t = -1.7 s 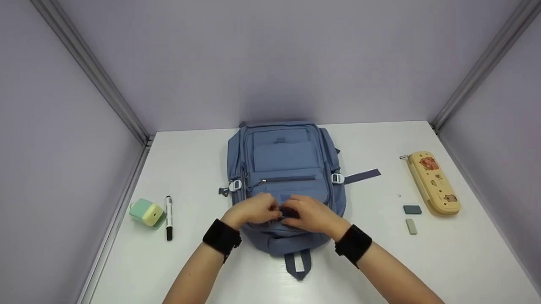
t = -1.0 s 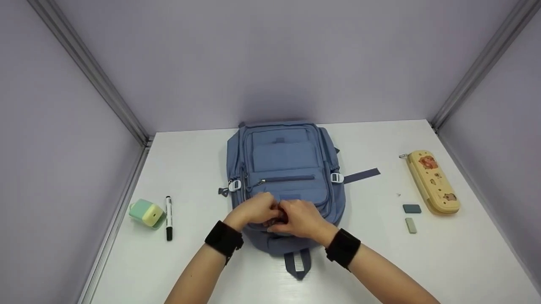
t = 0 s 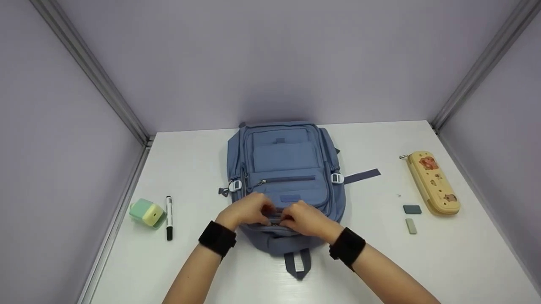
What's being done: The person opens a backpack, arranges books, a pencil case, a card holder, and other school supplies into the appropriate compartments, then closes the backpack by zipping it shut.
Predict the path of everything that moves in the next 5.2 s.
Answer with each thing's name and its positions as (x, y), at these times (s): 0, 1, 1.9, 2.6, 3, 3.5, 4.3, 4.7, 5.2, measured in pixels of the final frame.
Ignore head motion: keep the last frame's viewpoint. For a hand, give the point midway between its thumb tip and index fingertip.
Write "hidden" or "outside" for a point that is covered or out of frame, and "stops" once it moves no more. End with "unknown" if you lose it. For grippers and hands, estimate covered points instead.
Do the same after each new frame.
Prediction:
left hand: (274, 216) (271, 206) (269, 203) (268, 204) (277, 212) (282, 215) (277, 221) stops
right hand: (282, 222) (296, 214) (327, 213) (345, 205) (339, 203) (346, 200) (342, 181) (342, 188) (341, 186)

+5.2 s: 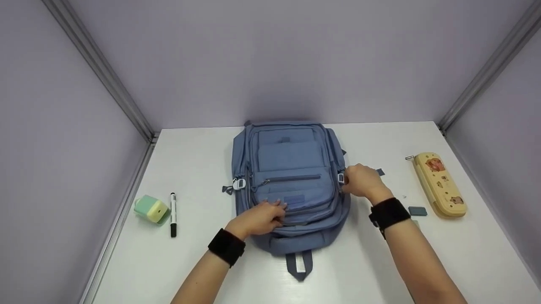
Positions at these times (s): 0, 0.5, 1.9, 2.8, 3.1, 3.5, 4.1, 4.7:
left hand: (282, 223) (283, 223) (279, 227) (281, 227) (284, 224) (285, 220) (283, 209) (281, 212)
right hand: (346, 187) (346, 182) (348, 166) (340, 159) (322, 174) (307, 205) stops

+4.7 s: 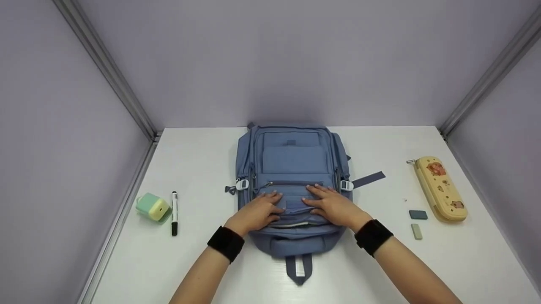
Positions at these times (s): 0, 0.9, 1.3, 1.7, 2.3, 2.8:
left hand: (282, 213) (282, 195) (272, 196) (270, 174) (269, 167) (265, 163)
right hand: (307, 204) (313, 189) (311, 182) (314, 169) (322, 167) (326, 158)

